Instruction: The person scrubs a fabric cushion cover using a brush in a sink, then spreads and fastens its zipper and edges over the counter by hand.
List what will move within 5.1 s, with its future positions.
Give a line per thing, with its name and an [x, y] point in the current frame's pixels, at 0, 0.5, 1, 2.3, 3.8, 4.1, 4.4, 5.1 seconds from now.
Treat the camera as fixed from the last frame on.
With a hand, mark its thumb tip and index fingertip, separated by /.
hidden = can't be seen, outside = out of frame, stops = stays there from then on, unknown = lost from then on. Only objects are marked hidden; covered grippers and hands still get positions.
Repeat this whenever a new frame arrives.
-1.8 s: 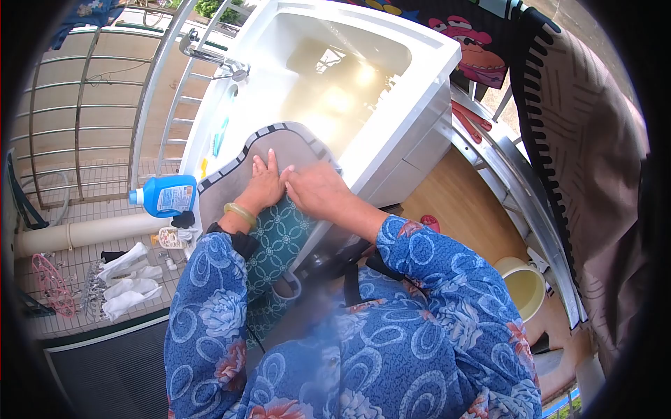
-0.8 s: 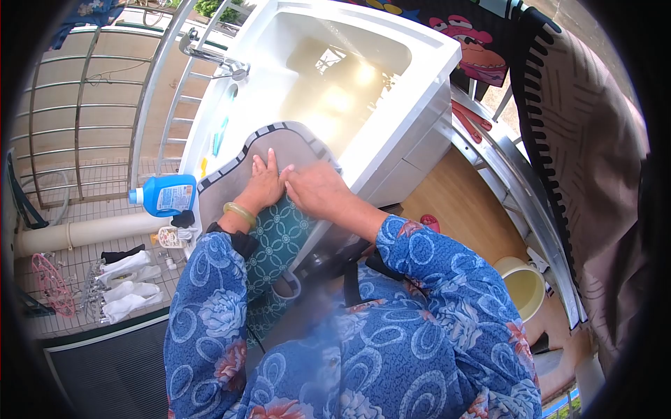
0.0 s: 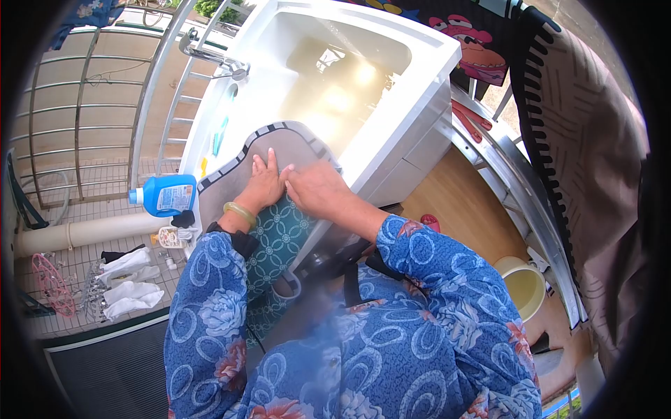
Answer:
right hand: [290, 185]/[294, 174] [290, 185]/[294, 173] [290, 185]/[295, 174] [291, 188]/[295, 176] [291, 188]/[294, 174] [291, 188]/[294, 175] [291, 188]/[295, 175] [350, 73]/[347, 64]

